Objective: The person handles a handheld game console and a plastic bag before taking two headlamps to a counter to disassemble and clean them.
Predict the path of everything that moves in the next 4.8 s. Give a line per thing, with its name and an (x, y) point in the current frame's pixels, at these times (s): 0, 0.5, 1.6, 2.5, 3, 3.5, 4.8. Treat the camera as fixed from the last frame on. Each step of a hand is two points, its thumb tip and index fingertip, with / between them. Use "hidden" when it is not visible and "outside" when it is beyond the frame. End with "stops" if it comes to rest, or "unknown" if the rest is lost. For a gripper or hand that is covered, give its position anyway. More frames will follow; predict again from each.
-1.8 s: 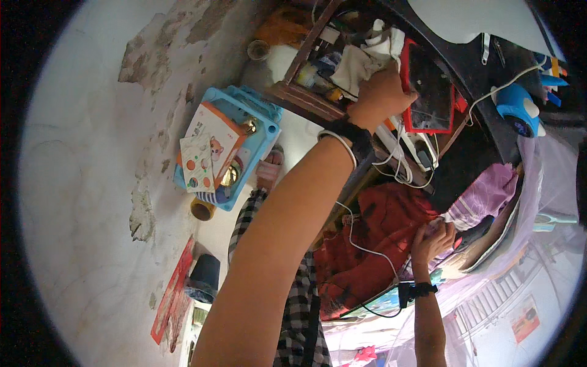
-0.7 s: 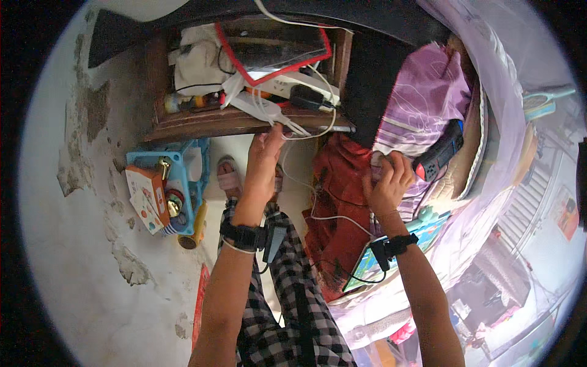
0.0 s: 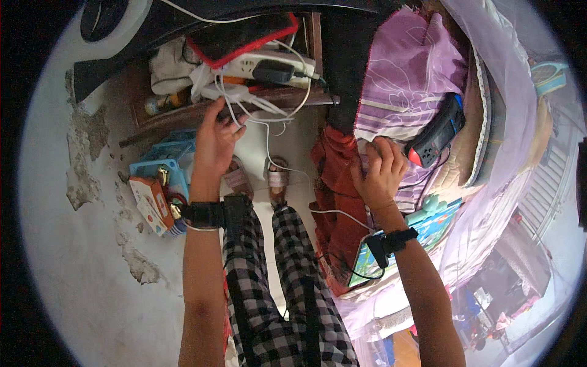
wooden drawer with power strip and cloth: (229, 84) (208, 45) (174, 69) stops
black charging cable with red and blue connectors: hidden (288, 92) (288, 92) (281, 102) (270, 100) (271, 124) (264, 209)
left hand: (217, 103)/(229, 99) (220, 45)/(232, 40) (251, 106)/(254, 104) (277, 116)/(277, 120) (258, 135)/(259, 135) (257, 173)/(257, 175) (270, 315)/(277, 317)
right hand: (358, 160)/(370, 145) (358, 161)/(370, 147) (360, 169)/(366, 158) (361, 172)/(368, 158) (362, 162)/(368, 147) (363, 161)/(371, 146) (280, 262)/(279, 259)

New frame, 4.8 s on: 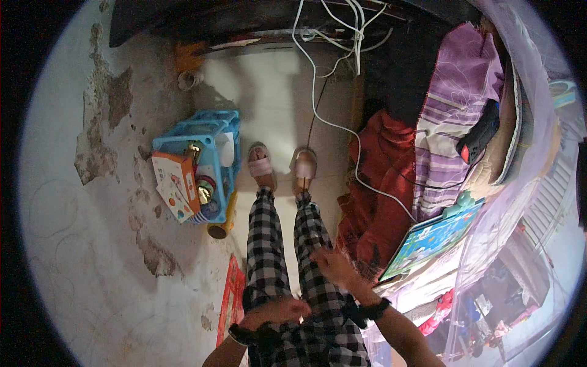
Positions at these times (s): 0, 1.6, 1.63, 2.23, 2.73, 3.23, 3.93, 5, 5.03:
black charging cable with red and blue connectors: (306, 197) (346, 286) (345, 288) (346, 294) (349, 293) (350, 291) (340, 281) (422, 167) (423, 167)
left hand: (304, 310)/(309, 313) (325, 218)/(335, 216) (319, 214)/(330, 211) (347, 239)/(359, 243) (363, 248)/(363, 249) (358, 243)/(362, 244) (314, 280)/(314, 279) (260, 50)/(264, 48) (262, 43)/(267, 41)
right hand: (319, 253)/(316, 251) (377, 289)/(367, 294) (374, 290)/(365, 295) (373, 290)/(364, 296) (374, 288)/(366, 295) (376, 286)/(365, 293) (361, 282)/(362, 277) (430, 165)/(434, 165) (430, 163)/(434, 164)

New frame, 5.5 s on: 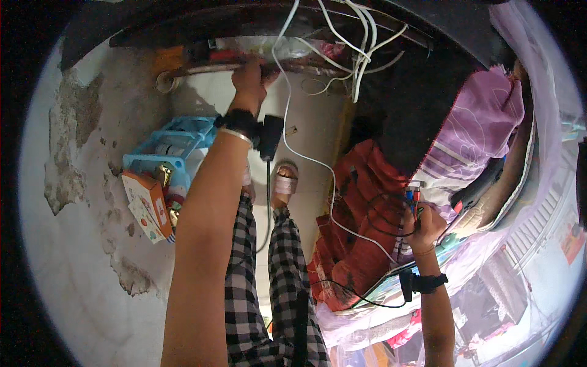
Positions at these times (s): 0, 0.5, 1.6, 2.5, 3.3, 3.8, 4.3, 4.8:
black charging cable with red and blue connectors: (398, 211) (400, 209) (397, 210) (390, 212) (392, 211) (392, 213) (391, 221) (391, 226)
wooden drawer with red tubes and boxes: (268, 55) (261, 84) (267, 77) stops
clear plastic bag of small items: (280, 48) (280, 48) (287, 75) (209, 74) (254, 194) (256, 171) (266, 170) (266, 170)
black power adapter with cord: hidden hidden hidden hidden (313, 62) (313, 62) (313, 62) (304, 96)
left hand: (255, 55)/(262, 58) (259, 112)/(259, 112) (308, 79)/(287, 55) (165, 84)/(159, 78) (248, 271)/(250, 257) (254, 222)/(260, 209) (287, 69)/(293, 61) (304, 67)/(300, 57)
right hand: (410, 207)/(416, 206) (410, 206)/(418, 212) (409, 206)/(418, 210) (408, 209)/(414, 206) (409, 209)/(415, 206) (410, 208)/(416, 211) (408, 213)/(415, 212) (407, 221)/(414, 216)

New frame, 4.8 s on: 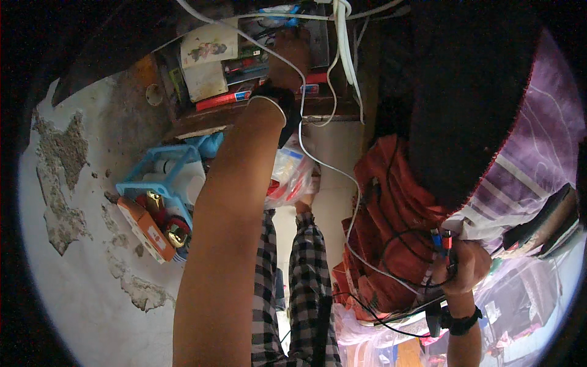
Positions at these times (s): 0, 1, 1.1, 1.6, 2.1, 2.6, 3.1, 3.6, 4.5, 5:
black charging cable with red and blue connectors: (420, 257) (456, 284) (462, 333) (335, 343) (340, 346) (342, 339) (339, 336) (307, 250) (146, 206) (79, 194)
black power adapter with cord: (283, 88) (244, 284) (247, 323) (310, 352) outside outside (315, 361) (281, 321) (287, 263) (288, 251)
left hand: (304, 47)/(295, 35) (231, 236)/(247, 221) (241, 279)/(257, 268) (290, 331)/(323, 313) (309, 327)/(324, 325) (325, 343)/(336, 333) (311, 312)/(320, 304) (260, 291)/(273, 303) (261, 241)/(273, 257) (263, 234)/(273, 249)
right hand: (442, 252)/(452, 244) (458, 241)/(463, 239) (447, 286)/(453, 291) outside/(322, 360) (325, 364)/(328, 364) (326, 358)/(325, 355) (319, 358)/(317, 355) (285, 282)/(288, 291) (208, 168)/(193, 150) (213, 114)/(212, 97)

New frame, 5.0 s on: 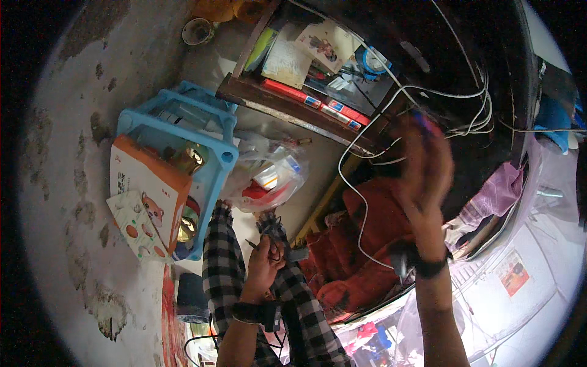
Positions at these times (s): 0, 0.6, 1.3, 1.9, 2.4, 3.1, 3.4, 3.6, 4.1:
black charging cable with red and blue connectors: (413, 117) (337, 84) (327, 90) (316, 97) stops
black power adapter with cord: (295, 254) (301, 244) (302, 236) (302, 239) (301, 236) stops
cream box with cartoon picture: (328, 46) (328, 46) (347, 100) (355, 116) (358, 61) (362, 66) stops
stained white square lid: (288, 59) (288, 59) (288, 59) (288, 59) (288, 59) (324, 67) (369, 81) (368, 83) (327, 57)
left hand: (263, 236)/(272, 252) (263, 226)/(273, 242) (263, 222)/(273, 238) (264, 223)/(273, 239) (264, 222)/(274, 239) (261, 220)/(271, 236) (262, 220)/(272, 237) (263, 219)/(272, 236) (263, 219)/(273, 232)
right hand: (411, 138)/(412, 127) (350, 101)/(361, 79) (370, 116)/(367, 116) (385, 129)/(374, 134) (378, 76)/(376, 72) (343, 71)/(346, 72) (370, 109)/(377, 94) (382, 96)/(385, 89) (368, 69)/(376, 57)

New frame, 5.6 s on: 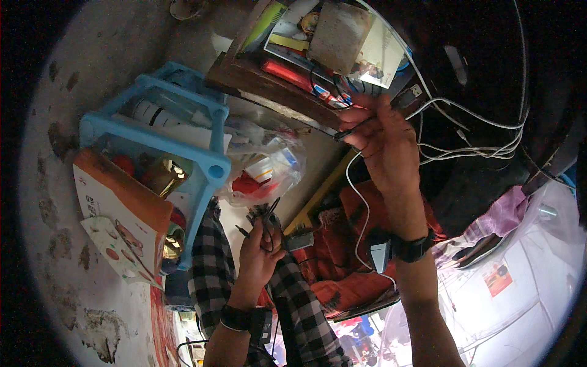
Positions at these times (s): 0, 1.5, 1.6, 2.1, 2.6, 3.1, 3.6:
clear plastic bag of small items: (261, 167) (255, 166) (257, 168) (254, 163) (251, 170) (274, 170) (310, 225)
black power adapter with cord: (293, 241) (248, 234) (241, 227) (240, 219) (240, 211) (241, 175) (312, 294)
left hand: (256, 220)/(265, 240) (226, 223)/(232, 232) (222, 214)/(225, 220) (236, 181)/(233, 175) (247, 192)/(243, 185) (237, 168)/(230, 159) (294, 277)/(290, 276)
right hand: (391, 98)/(357, 100) (277, 175)/(298, 154) (289, 171)/(293, 164) (305, 189)/(303, 187) (288, 187)/(287, 179) (299, 196)/(297, 189) (325, 254)/(324, 240)

